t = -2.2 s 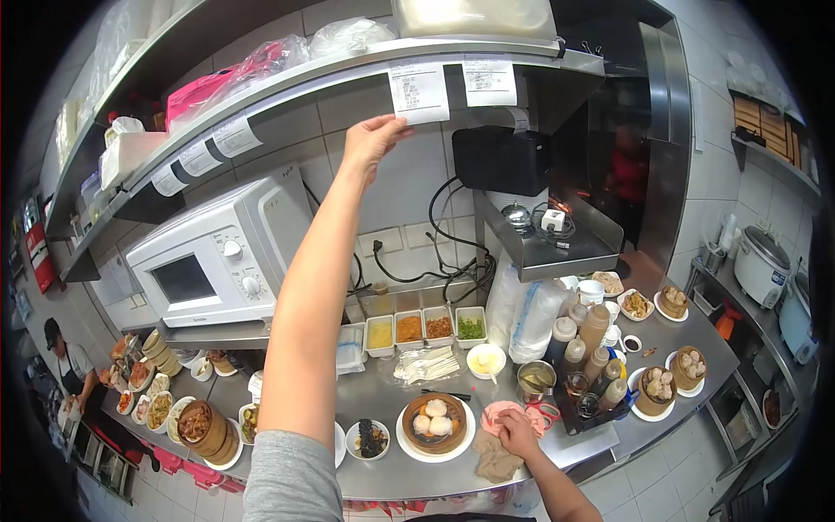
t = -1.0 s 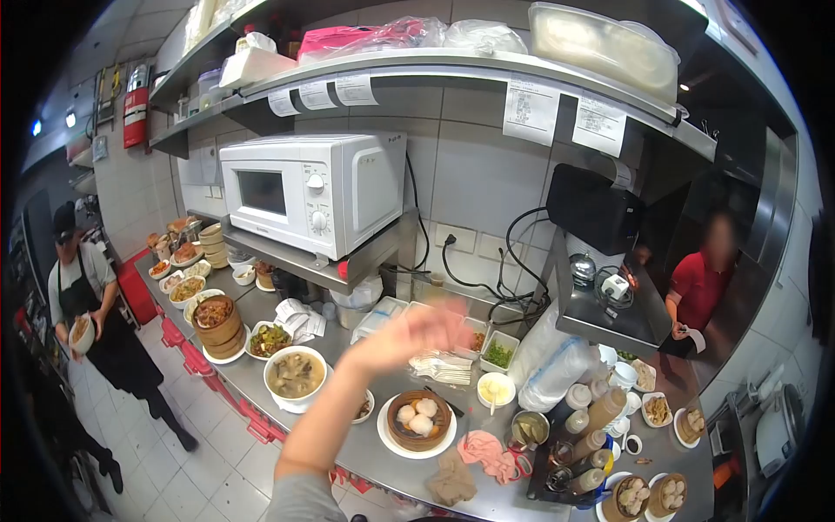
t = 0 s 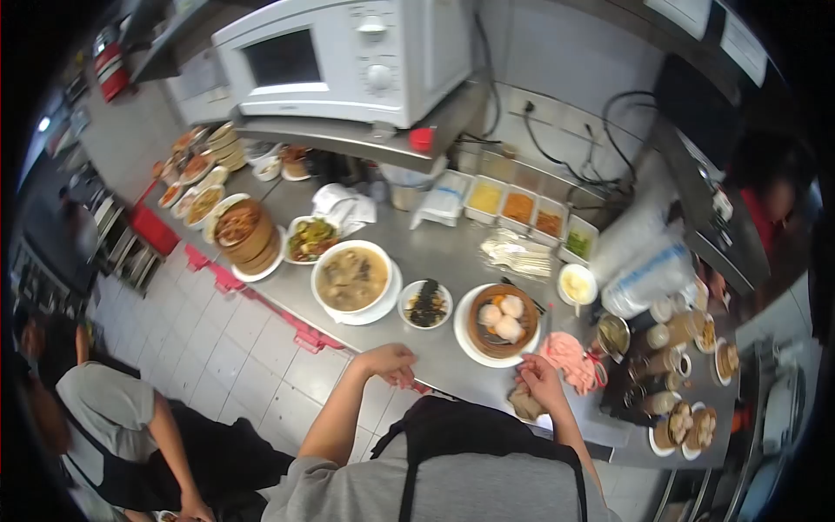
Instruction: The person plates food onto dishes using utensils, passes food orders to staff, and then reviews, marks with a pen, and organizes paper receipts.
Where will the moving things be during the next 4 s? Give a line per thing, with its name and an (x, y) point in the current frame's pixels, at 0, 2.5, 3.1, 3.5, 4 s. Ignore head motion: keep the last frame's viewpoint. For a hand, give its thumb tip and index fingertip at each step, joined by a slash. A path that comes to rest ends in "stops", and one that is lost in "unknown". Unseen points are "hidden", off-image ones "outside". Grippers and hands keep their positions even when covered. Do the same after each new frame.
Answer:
brown cleaning cloth: (526, 401) (544, 391) stops
left hand: (415, 360)/(411, 366) (399, 353)/(389, 337) stops
right hand: (525, 371)/(522, 360) (521, 406)/(525, 391) (520, 405)/(523, 392) (522, 405)/(525, 393) (518, 404)/(517, 395)

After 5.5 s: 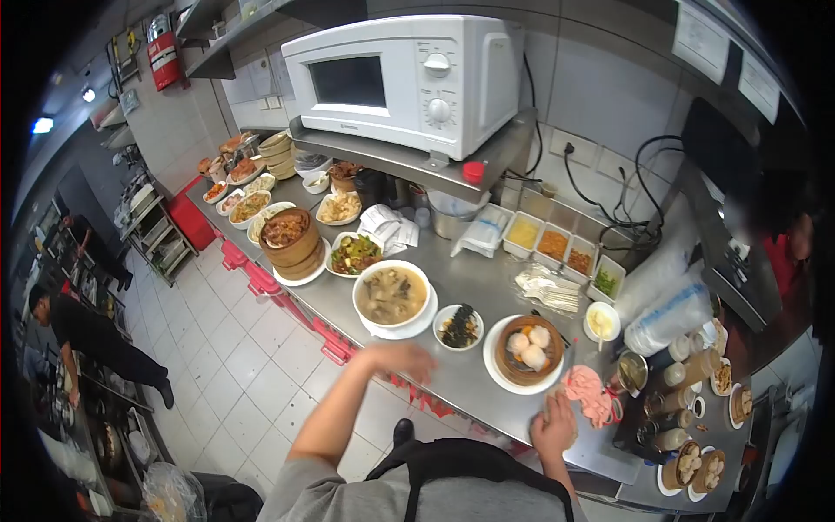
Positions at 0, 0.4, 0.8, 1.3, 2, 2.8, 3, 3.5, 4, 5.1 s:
square white dish of sweet and sour pork: (215, 191) (215, 191) (215, 191) (215, 191) (215, 191) (215, 192) (219, 195) (225, 197) (238, 201) (547, 391)
left hand: (430, 364)/(427, 364) (371, 205)/(368, 203) (386, 213)/(375, 211) (274, 331)/(284, 328) (201, 271)/(209, 271) (206, 200)/(213, 202) (213, 200)/(219, 199) unknown
right hand: (543, 416)/(551, 399) (551, 408)/(555, 400) (556, 409)/(557, 400) (434, 346)/(442, 333) (261, 302)/(266, 300) (272, 281)/(279, 285) (273, 321)/(279, 326) unknown

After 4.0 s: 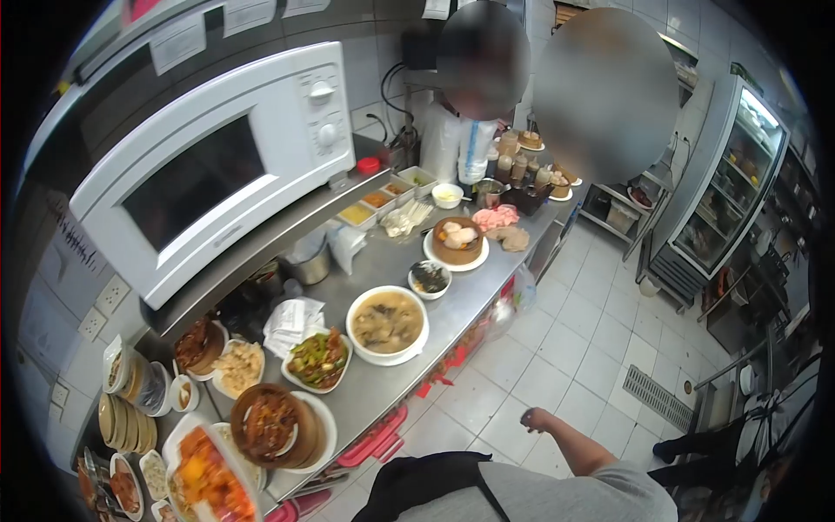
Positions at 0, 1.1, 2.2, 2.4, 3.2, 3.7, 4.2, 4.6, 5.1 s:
square white dish of sweet and sour pork: (209, 476) (507, 216) (520, 209) (519, 209) (520, 201) (522, 194) (493, 205) (423, 234) (393, 231)
left hand: outside/(209, 504) (506, 233)/(493, 226) (525, 225)/(507, 218) (522, 224)/(508, 219) (522, 213)/(508, 209) (526, 209)/(509, 203) (505, 223)/(483, 218) (436, 249)/(424, 252) (401, 242)/(396, 247)
right hand: (521, 423)/(521, 423) (514, 179)/(507, 176) (531, 167)/(531, 166) (528, 172)/(526, 172) (543, 161)/(541, 158) (548, 156)/(546, 154) (497, 166)/(493, 166) (388, 192)/(385, 194) (387, 196)/(385, 200)

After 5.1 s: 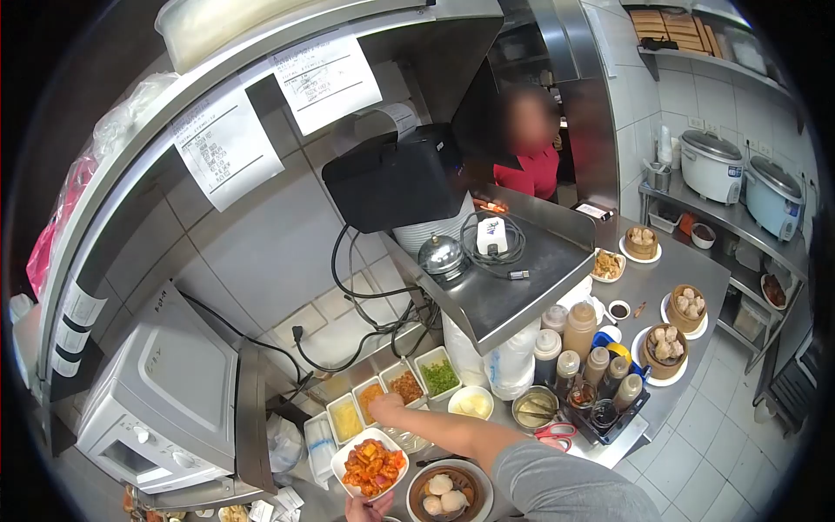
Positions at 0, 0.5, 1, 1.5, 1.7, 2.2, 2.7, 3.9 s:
square white dish of sweet and sour pork: (370, 466) (369, 455) (368, 451) (359, 450) (357, 449) (402, 467) (566, 447) (651, 338)
left hand: (361, 495)/(365, 488) (361, 482)/(362, 472) (361, 473)/(358, 464) (355, 474)/(350, 462) (352, 476)/(348, 465) (381, 508)/(380, 486) (529, 486)/(537, 456) (542, 506)/(537, 493)
right hand: (378, 411)/(380, 412) (384, 403)/(383, 401) (365, 415)/(370, 413) (371, 427)/(373, 426) (388, 405)/(387, 405) (515, 406)/(514, 405) (605, 395)/(583, 395) (678, 317)/(659, 323)

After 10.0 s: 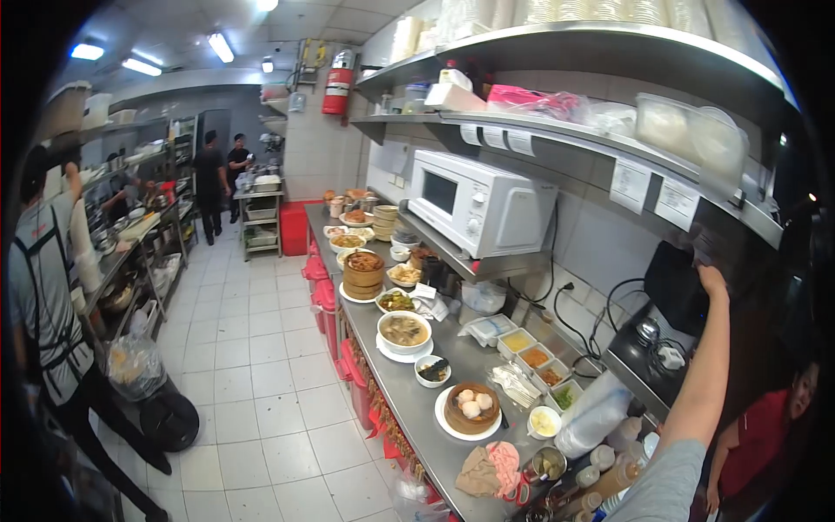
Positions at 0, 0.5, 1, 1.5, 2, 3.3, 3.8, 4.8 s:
long strip of order tickets: hidden hidden (337, 437) (181, 386) (217, 270) (485, 183) (539, 204) (476, 175)
white order slip: hidden hidden hidden (215, 430) (344, 305) (572, 179) (575, 178) (565, 178)
small paper ticket: (519, 141) (519, 141) (519, 141) (519, 141) (519, 141) (594, 160) stops
small paper ticket: (493, 137) (493, 137) (493, 137) (493, 137) (493, 137) (521, 139) (573, 148) (572, 153)
small paper ticket: (470, 134) (470, 134) (470, 134) (470, 134) (470, 134) (470, 134) (470, 134) (487, 132)

